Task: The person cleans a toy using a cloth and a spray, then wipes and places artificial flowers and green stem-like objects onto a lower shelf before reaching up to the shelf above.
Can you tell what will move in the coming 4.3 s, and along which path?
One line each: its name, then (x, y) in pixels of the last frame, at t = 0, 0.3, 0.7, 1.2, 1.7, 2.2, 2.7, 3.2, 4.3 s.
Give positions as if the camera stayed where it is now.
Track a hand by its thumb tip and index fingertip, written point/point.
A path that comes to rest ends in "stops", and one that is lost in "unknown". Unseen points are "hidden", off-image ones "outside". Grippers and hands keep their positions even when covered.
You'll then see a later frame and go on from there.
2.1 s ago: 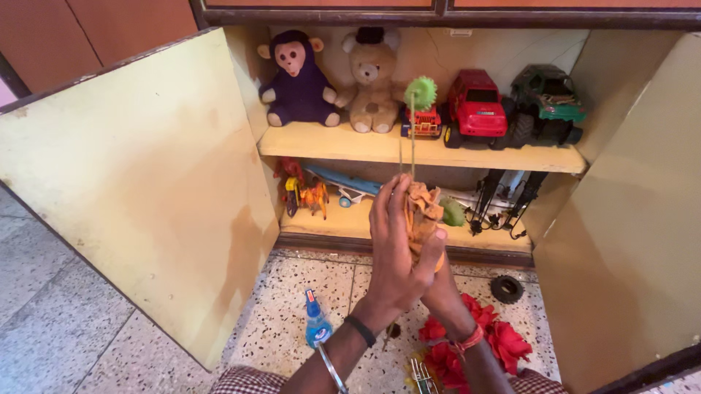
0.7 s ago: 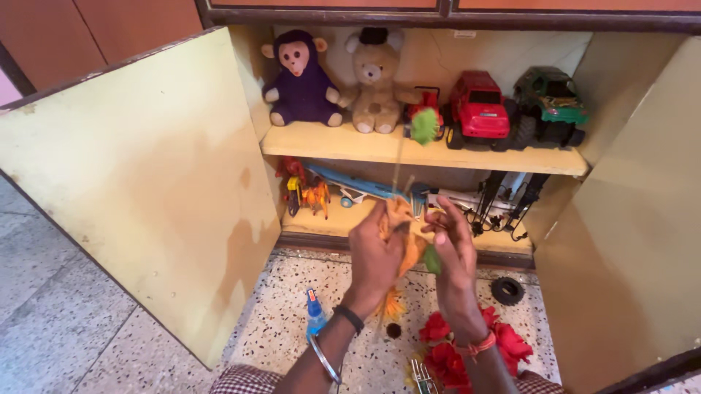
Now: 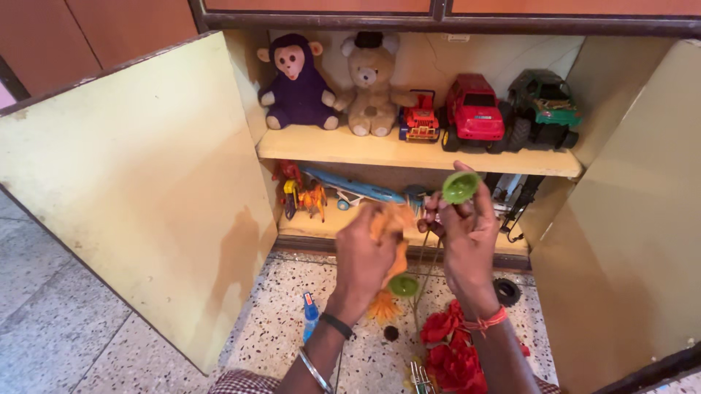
orange cloth: (392, 235) (428, 176) (409, 189) (406, 209) (405, 216) (400, 199) (375, 210) (342, 217) (398, 231)
green artificial flower stems: (432, 246) (442, 214) (435, 200) (438, 208) (438, 212) (438, 216) (435, 221) (461, 223) (401, 203)
left hand: (396, 227)/(386, 206) (436, 197)/(420, 150) (427, 189)/(414, 185) (437, 199)/(425, 187) (424, 202)/(427, 195) (375, 176)/(382, 157) (353, 177)/(356, 163) (313, 206)/(319, 191) (400, 209)/(393, 194)
right hand: (438, 202)/(455, 166) (425, 209)/(418, 196) (432, 202)/(441, 183) (436, 204)/(446, 185) (431, 208)/(444, 197) (444, 198)/(449, 187) (450, 198)/(450, 189) (482, 189)/(487, 183) (422, 266)/(408, 264)

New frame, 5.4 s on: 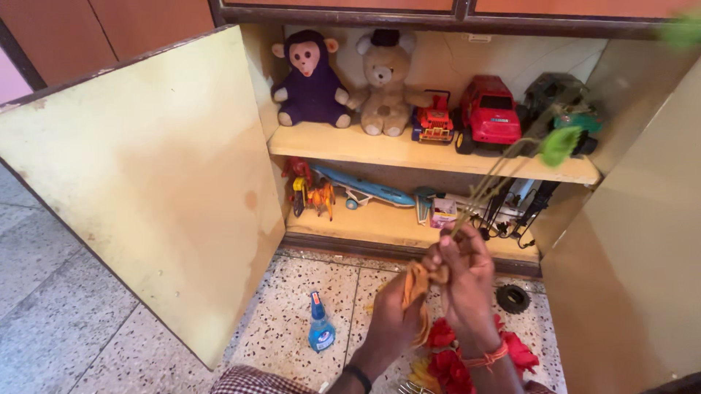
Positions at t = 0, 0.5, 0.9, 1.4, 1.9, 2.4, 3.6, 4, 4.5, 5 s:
orange cloth: (419, 290) (413, 321) (425, 295) (407, 339) (391, 357) (391, 357) (391, 357) (391, 357) (391, 357) hidden
green artificial flower stems: (473, 206) (490, 206) (475, 206) (496, 213) (464, 207) (403, 203) (395, 195) (386, 204) (391, 198) (435, 100)
left hand: (422, 291)/(424, 274) (421, 324)/(413, 316) (416, 305)/(417, 281) (405, 356)/(399, 346) (398, 272)/(405, 257) (309, 226)/(326, 209) (314, 195)/(325, 190) (325, 211)/(338, 201) (328, 205)/(338, 198) (367, 113)/(377, 96)
right hand: (445, 239)/(446, 228) (471, 227)/(472, 211) (442, 251)/(447, 222) (480, 231)/(484, 207) (424, 236)/(431, 221) (494, 202)/(503, 189) (495, 225)/(497, 218) (480, 256)/(485, 241) (494, 243)/(503, 219) (562, 167)/(571, 155)

